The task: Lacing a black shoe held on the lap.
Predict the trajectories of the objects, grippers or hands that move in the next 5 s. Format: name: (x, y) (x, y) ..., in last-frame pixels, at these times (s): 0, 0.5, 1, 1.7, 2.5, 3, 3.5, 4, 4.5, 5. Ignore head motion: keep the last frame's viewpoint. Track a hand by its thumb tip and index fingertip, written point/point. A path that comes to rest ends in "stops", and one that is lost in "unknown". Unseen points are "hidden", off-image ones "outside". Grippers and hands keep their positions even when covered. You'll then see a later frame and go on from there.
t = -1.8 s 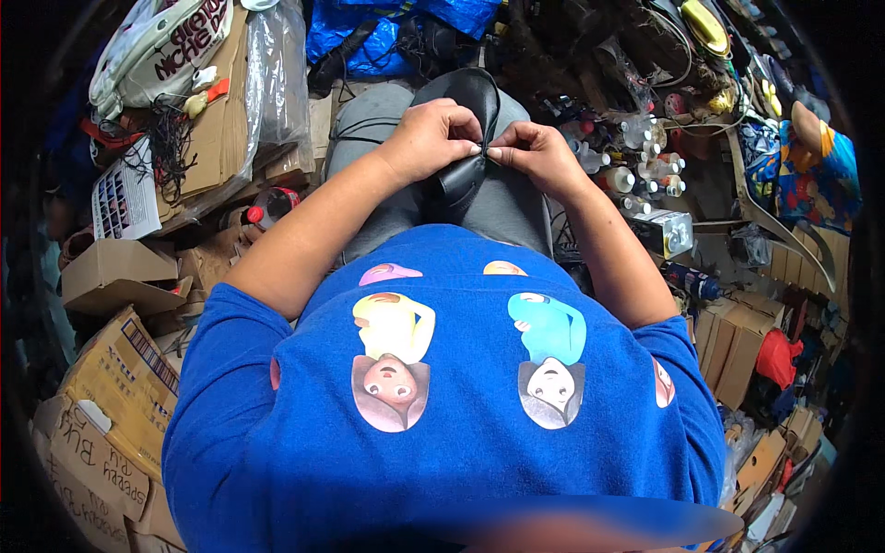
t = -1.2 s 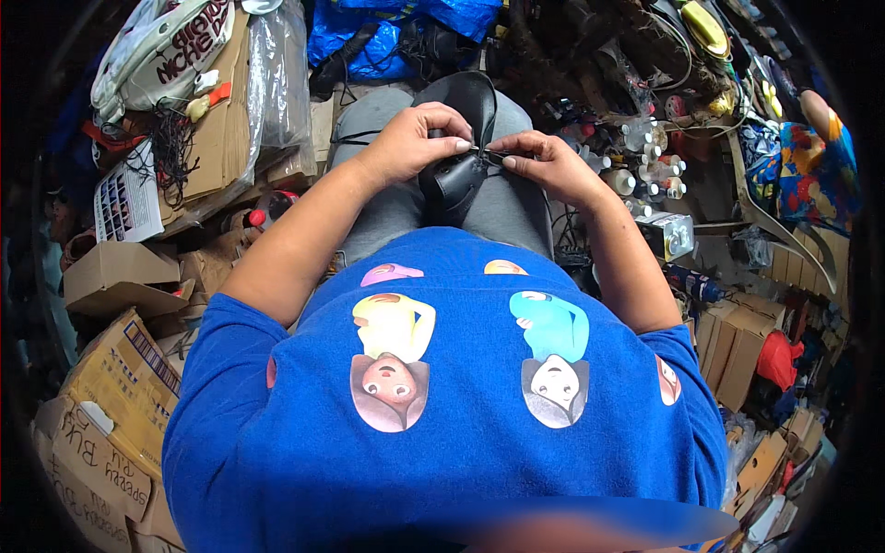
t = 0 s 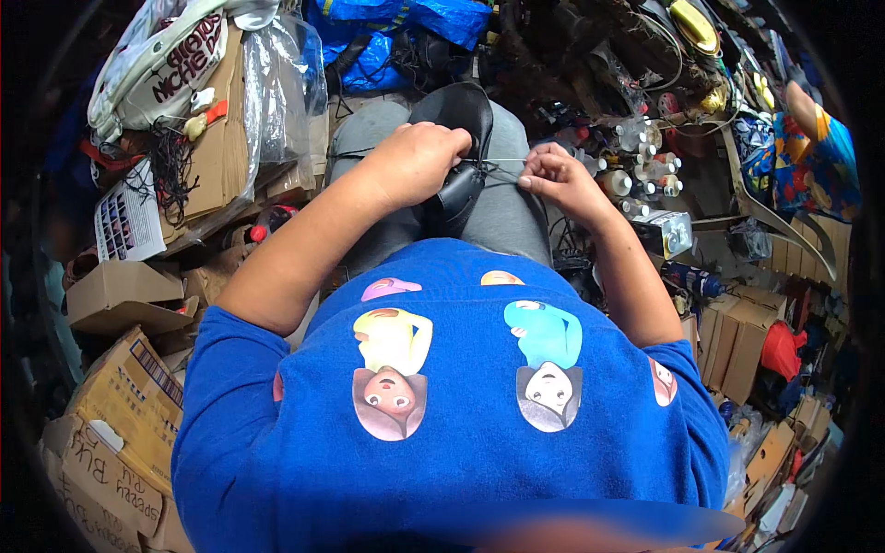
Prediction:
black leather shoe: (459, 155) (454, 151) (445, 155) (445, 155) (445, 155) (445, 155) (445, 155) (439, 167) (433, 173) (435, 173)
black lace with needle tip: (501, 170) (489, 160) (471, 164) (434, 179) (487, 181) (429, 180) (473, 160) (495, 177) (477, 172) (472, 167)
left hand: (450, 158)/(452, 152) (443, 160)/(448, 157) (370, 173)/(384, 166) (344, 169)/(340, 173) (414, 184)/(420, 156) (201, 218)/(203, 225) (351, 182)/(360, 145) (462, 164)/(455, 123) (453, 162)/(449, 151) (454, 158)/(453, 149)
right hand: (521, 178)/(526, 171) (512, 162)/(515, 155) (529, 163)/(521, 156) (546, 159)/(529, 165) (523, 185)/(523, 167) (599, 164)/(602, 168) (583, 158)/(576, 139) (499, 160)/(496, 151) (478, 168)/(474, 156) (487, 164)/(482, 151)

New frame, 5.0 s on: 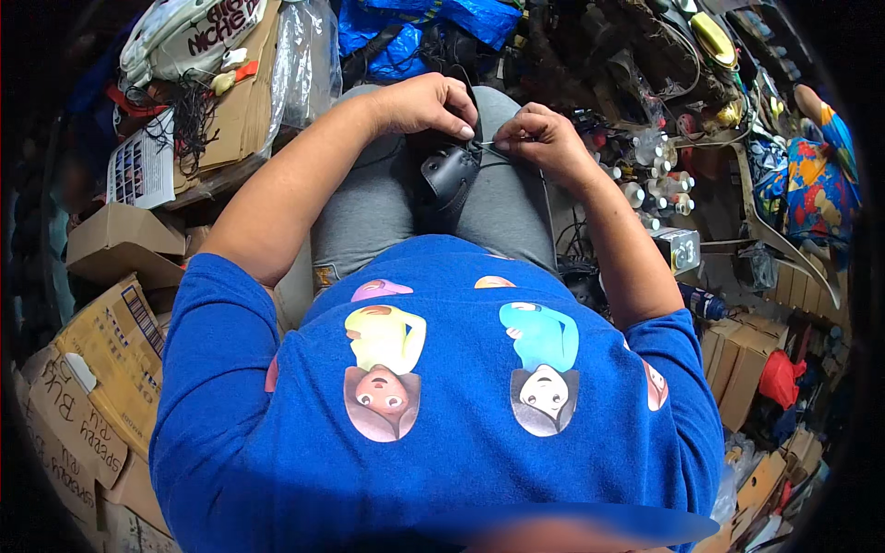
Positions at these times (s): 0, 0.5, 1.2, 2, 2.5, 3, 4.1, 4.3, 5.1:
black leather shoe: (449, 155) (456, 153) (452, 149) (455, 147) (455, 147) (456, 141) (452, 134) (426, 138) (439, 140)
left hand: (470, 139)/(469, 132) (466, 146)/(479, 141) (413, 157)/(422, 123) (318, 136)/(310, 159) (289, 103)/(296, 132) (462, 204)/(446, 127) (471, 217)/(462, 187) (463, 211)/(446, 185) (448, 198)/(430, 184)
right hand: (501, 150)/(498, 138) (502, 159)/(490, 150) (504, 152)/(496, 149) (595, 102)/(571, 99) (600, 134)/(593, 167) (487, 126)/(478, 76) (482, 139)/(497, 109) (462, 142)/(458, 117) (454, 142)/(485, 144)

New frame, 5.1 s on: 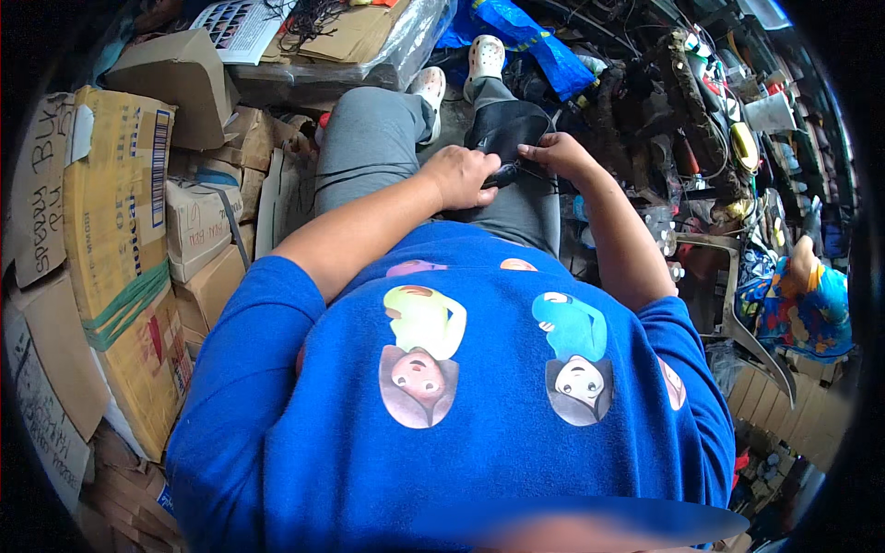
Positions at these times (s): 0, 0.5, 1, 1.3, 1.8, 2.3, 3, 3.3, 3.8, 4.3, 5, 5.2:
black leather shoe: (506, 141) (512, 139) (503, 138) (503, 132) (493, 149) (491, 148) (495, 149) (497, 148) (491, 147) stops
black lace with needle tip: (532, 174) (532, 174) (532, 174) (532, 174) (518, 164) (521, 169) (519, 160) (521, 159) (513, 160) (508, 156) (487, 151) (480, 145)
left hand: (493, 192)/(483, 173) (505, 198)/(491, 163) (495, 192)/(475, 168) (498, 184)/(487, 157) (517, 139)/(531, 117) (511, 142)/(518, 135) (516, 141)/(521, 141) (519, 145)/(525, 145) (511, 143)/(519, 143) (506, 145)/(516, 141) (427, 161)/(430, 144) (387, 94)/(387, 89)
right hand: (516, 149)/(537, 163) (526, 153)/(534, 166) (519, 149)/(536, 158) (514, 148)/(533, 151) (526, 167)/(524, 161) (537, 167)/(530, 156) (535, 164)/(530, 152) (537, 164)/(531, 151) (531, 158)/(526, 151) (516, 154)/(516, 146) (528, 169)/(516, 154) (529, 170)/(517, 154)

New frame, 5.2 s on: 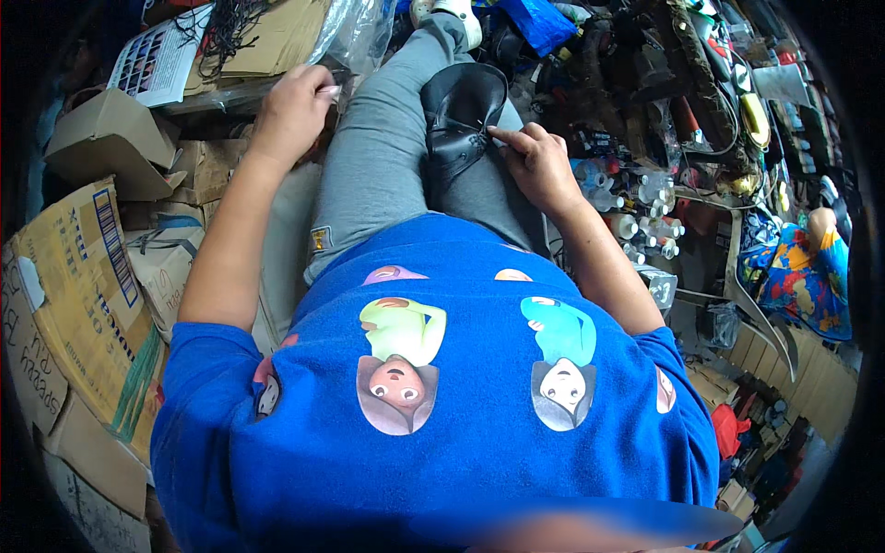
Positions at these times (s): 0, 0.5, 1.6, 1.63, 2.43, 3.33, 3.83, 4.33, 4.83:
black lace with needle tip: (449, 129) (459, 131) (478, 130) (478, 130) (484, 132) (506, 140) (485, 125) (484, 130) (475, 121)
left hand: (331, 92)/(330, 85) (426, 136)/(438, 128) (452, 123)/(467, 120) (453, 124)/(468, 121) (464, 127)/(474, 117) (460, 121)/(461, 117) (450, 123)/(456, 119) (424, 126)/(433, 110) (450, 120)/(457, 115)
right hand: (509, 152)/(493, 135) (511, 155)/(493, 133) (526, 145)/(495, 129) (526, 145)/(495, 129) (499, 142)/(491, 127) (537, 144)/(538, 150) (505, 137)/(498, 130) (517, 138)/(516, 138) (507, 135)/(501, 130)

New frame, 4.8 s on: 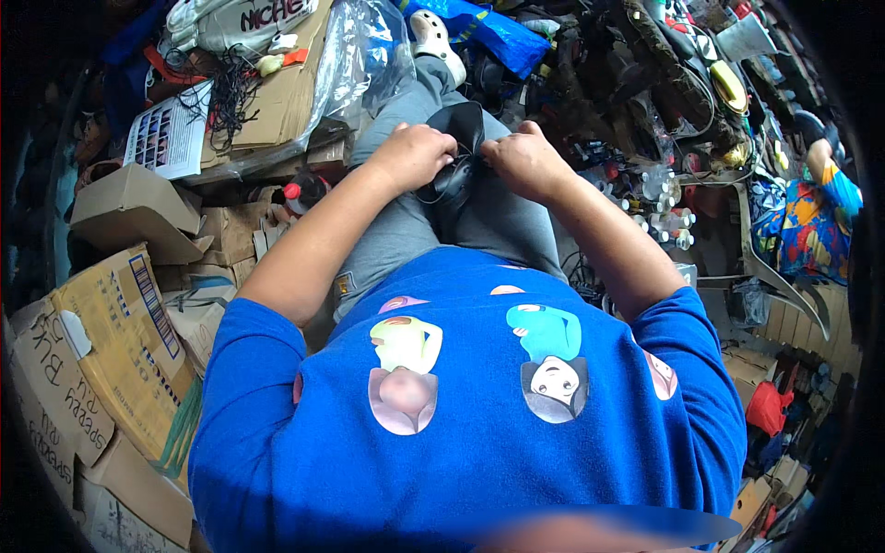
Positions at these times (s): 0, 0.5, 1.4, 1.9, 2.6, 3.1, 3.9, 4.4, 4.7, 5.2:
black leather shoe: (456, 160) (464, 156) (457, 163) (461, 165) (449, 162) (458, 159) (449, 180) (445, 172) (450, 165) (453, 166)
black lace with needle tip: (467, 156) (422, 174) (484, 161) (506, 167) (489, 170) (498, 175) (489, 195) (504, 176) (511, 174) (484, 162)
left hand: (445, 159)/(450, 154) (317, 188)/(325, 180) (486, 145)/(485, 114) (492, 150)/(482, 113) (86, 194)/(81, 188) (434, 165)/(439, 148) (297, 181)/(297, 146) (472, 173)/(456, 144) (472, 165)/(466, 155) (474, 157)/(469, 153)
right hand: (499, 163)/(493, 159) (534, 168)/(532, 166) (508, 164)/(506, 160) (566, 185)/(567, 182) (675, 250)/(680, 241) (518, 174)/(523, 164) (599, 180)/(593, 177) (568, 170)/(566, 165) (541, 152)/(539, 144) (503, 156)/(495, 150)

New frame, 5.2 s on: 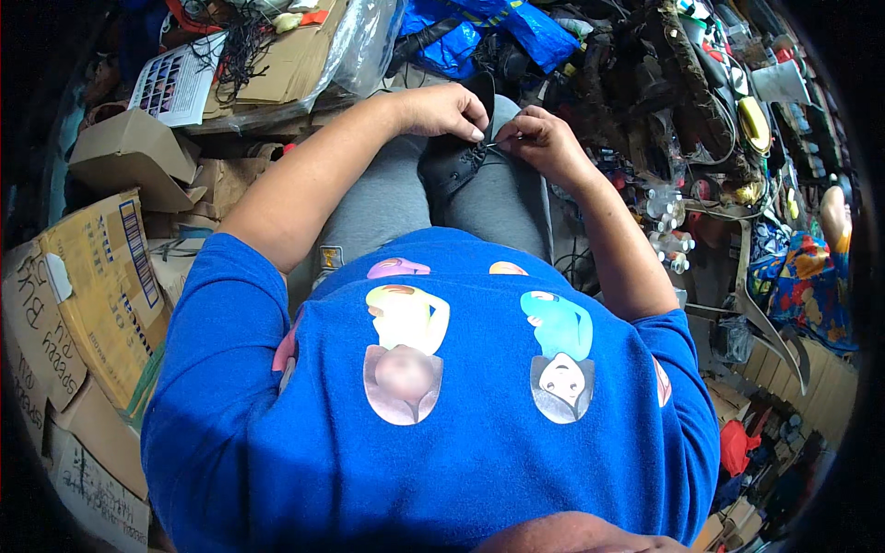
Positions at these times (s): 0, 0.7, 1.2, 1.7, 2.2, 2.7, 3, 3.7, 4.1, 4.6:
black leather shoe: (456, 149) (452, 153) (458, 152) (459, 144) (459, 144) (471, 142) (472, 140) (463, 160) stops
black lace with needle tip: (487, 149) (475, 154) (490, 162) (466, 145) (443, 144) (354, 153) (354, 153) (499, 168) (488, 168) (479, 165)
left hand: (479, 143)/(476, 138) (465, 147)/(481, 141) (461, 148)/(462, 137) (381, 54)/(402, 56) (283, 149)/(289, 135) (452, 197)/(453, 167) (457, 202)/(462, 170) (486, 142)/(495, 120) (479, 145)/(493, 133) (474, 149)/(498, 143)
right hand: (509, 146)/(502, 139) (504, 158)/(495, 158) (504, 176)/(508, 159) (595, 127)/(590, 145) (592, 185)/(595, 167) (488, 132)/(510, 124) (490, 135)/(509, 134) (538, 173)/(530, 163) (525, 180)/(510, 164) (524, 176)/(510, 165)

